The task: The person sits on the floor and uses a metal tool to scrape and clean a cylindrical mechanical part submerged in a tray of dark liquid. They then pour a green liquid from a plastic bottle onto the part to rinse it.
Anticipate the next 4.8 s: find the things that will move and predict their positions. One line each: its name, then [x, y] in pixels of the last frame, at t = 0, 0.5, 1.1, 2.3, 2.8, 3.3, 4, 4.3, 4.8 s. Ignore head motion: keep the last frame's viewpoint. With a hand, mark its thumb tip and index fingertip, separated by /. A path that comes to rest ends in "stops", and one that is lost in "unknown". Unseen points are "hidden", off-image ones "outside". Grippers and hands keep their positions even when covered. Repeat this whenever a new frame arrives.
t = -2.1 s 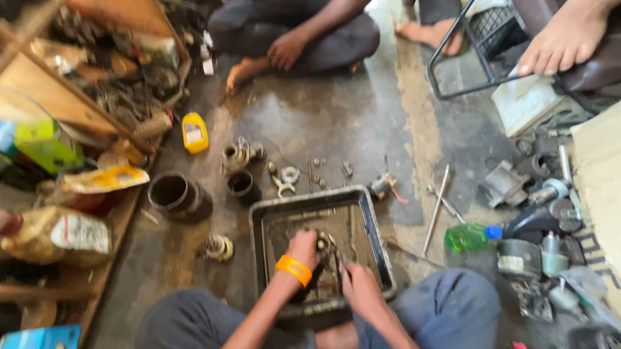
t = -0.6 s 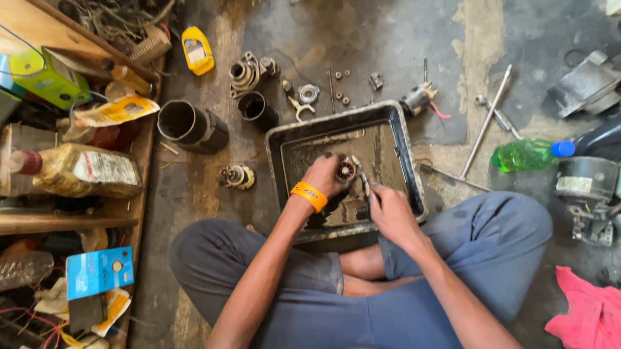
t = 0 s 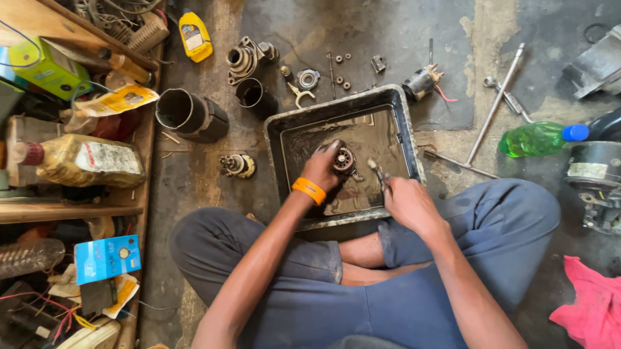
dark cylindrical motor armature: [342, 161] [351, 171] [350, 170] [347, 165] [350, 169] [347, 169] stops
slim brush-like scraping tool: [379, 175] [370, 176] [367, 176] [365, 171] [391, 179] [385, 184] [364, 175] [363, 176] [360, 181]
left hand: [346, 170]/[338, 139] [360, 178]/[346, 146] [355, 180]/[343, 150] [353, 176]/[341, 150] [353, 186]/[359, 146] [341, 175]/[350, 159] [345, 175]/[345, 161] [347, 174]/[342, 166] [346, 173]/[345, 159]
right hand: [387, 187]/[391, 191] [377, 187]/[374, 184] [374, 189]/[370, 185] [368, 193]/[367, 193] [395, 189]/[396, 192] [392, 195]/[394, 198] [370, 188]/[368, 188] stops

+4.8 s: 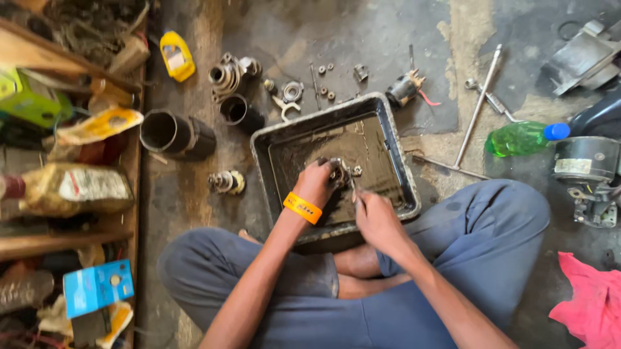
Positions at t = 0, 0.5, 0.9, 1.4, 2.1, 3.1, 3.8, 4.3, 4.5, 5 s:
slim brush-like scraping tool: [352, 185] [355, 180] [353, 181] [356, 181] [379, 188] [359, 185] [353, 187] [355, 182] stops
right hand: [359, 195]/[358, 196] [360, 195]/[358, 195] [360, 193]/[358, 194] [358, 193]/[359, 194] [385, 199]/[388, 203] [362, 197]/[359, 197] [357, 200]/[356, 200] [357, 198]/[357, 198] [358, 196]/[356, 194] [361, 199]/[361, 199]

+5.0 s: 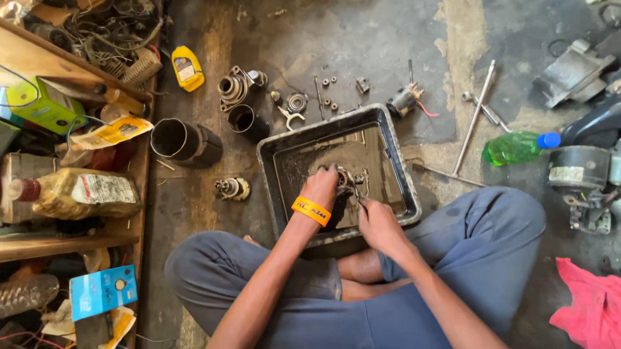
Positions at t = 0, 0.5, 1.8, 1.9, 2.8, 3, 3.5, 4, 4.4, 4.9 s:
slim brush-like scraping tool: [356, 195] [352, 194] [354, 192] [354, 192] [353, 191] [349, 188] [358, 200] [360, 199] [358, 187] [356, 182]
right hand: [359, 209]/[359, 209] [357, 207]/[355, 207] [359, 205]/[358, 199] [360, 203]/[359, 196] [356, 200]/[356, 193] [356, 201]/[356, 194] [362, 211]/[362, 201] [362, 210]/[363, 208] [363, 196]/[363, 193] [363, 192]/[362, 192]

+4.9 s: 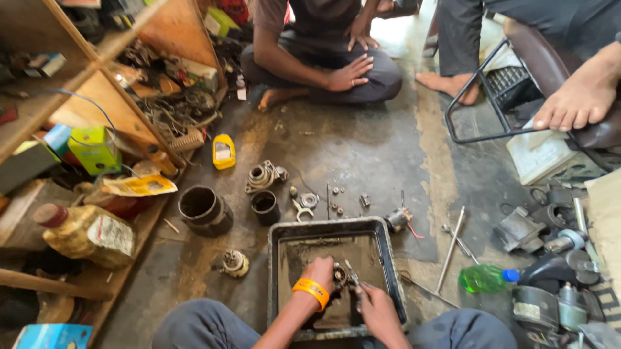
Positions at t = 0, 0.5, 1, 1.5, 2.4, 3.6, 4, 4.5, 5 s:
slim brush-like scraping tool: [355, 279] [368, 292] [361, 292] [353, 291] [362, 294] [355, 288] [357, 287] [360, 283] [362, 281]
left hand: [330, 277]/[329, 270] [332, 280]/[329, 269] [334, 284]/[343, 276] [330, 285]/[344, 271] [335, 285]/[337, 273] stops
right hand: [361, 289]/[359, 290] [373, 302]/[375, 297] [377, 317]/[381, 310] [362, 308]/[354, 297] [364, 304]/[360, 296] [361, 298]/[358, 299] [362, 294]/[358, 291] [363, 298]/[359, 296] [366, 293]/[363, 292]

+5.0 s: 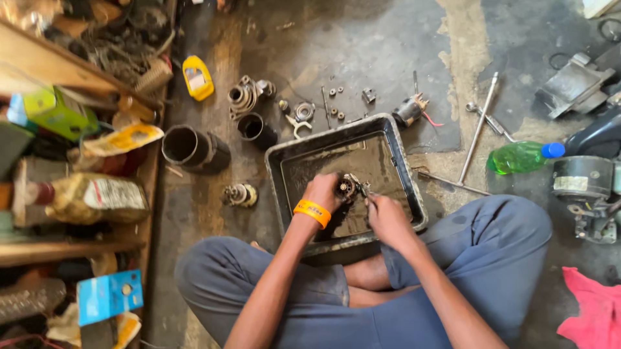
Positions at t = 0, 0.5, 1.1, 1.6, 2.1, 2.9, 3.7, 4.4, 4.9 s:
slim brush-like scraping tool: [364, 191] [370, 216] [361, 191] [359, 193] [358, 192] [360, 197] [377, 201] [370, 184] [370, 186]
left hand: [341, 195]/[338, 183] [338, 199]/[332, 171] [336, 195]/[336, 184] [336, 194]/[337, 180] [338, 195]/[335, 179] [337, 196]/[335, 177] [338, 195]/[343, 171] [353, 187]/[352, 175] [351, 185]/[347, 178]
right hand: [369, 203]/[367, 201] [374, 220]/[381, 216] [373, 210]/[369, 207] [368, 208]/[364, 204] [370, 207]/[365, 201] [372, 212]/[370, 209] [389, 209]/[382, 204] [379, 198]/[374, 192] [379, 198]/[376, 189]

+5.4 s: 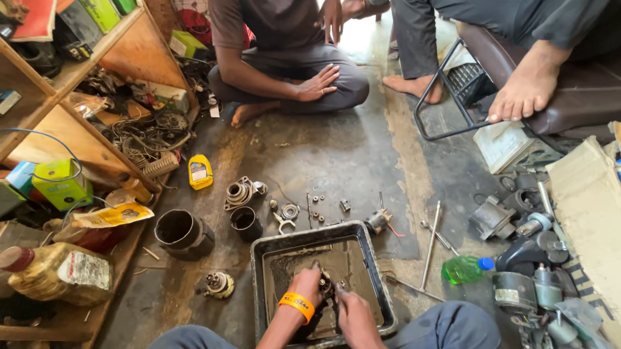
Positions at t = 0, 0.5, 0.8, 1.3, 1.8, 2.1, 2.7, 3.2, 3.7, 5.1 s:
slim brush-like scraping tool: [340, 290] [335, 278] [335, 280] [338, 281] [336, 284] [339, 294] [352, 296] [361, 282] [345, 280] [344, 282]
left hand: [319, 287]/[315, 264] [317, 283]/[316, 272] [321, 281]/[316, 273] [317, 279]/[315, 271] [320, 280]/[315, 272] [313, 277]/[314, 271] [322, 280]/[317, 269] [318, 280]/[318, 268] [324, 282]/[328, 262] [331, 282]/[328, 263]
right hand: [342, 298]/[337, 292] [344, 293]/[341, 289] [344, 297]/[342, 287] [344, 296]/[341, 288] [346, 304]/[344, 297] [347, 304]/[346, 296] [360, 298]/[353, 290] [366, 287]/[358, 280] [350, 289]/[341, 280] [354, 292]/[350, 286]

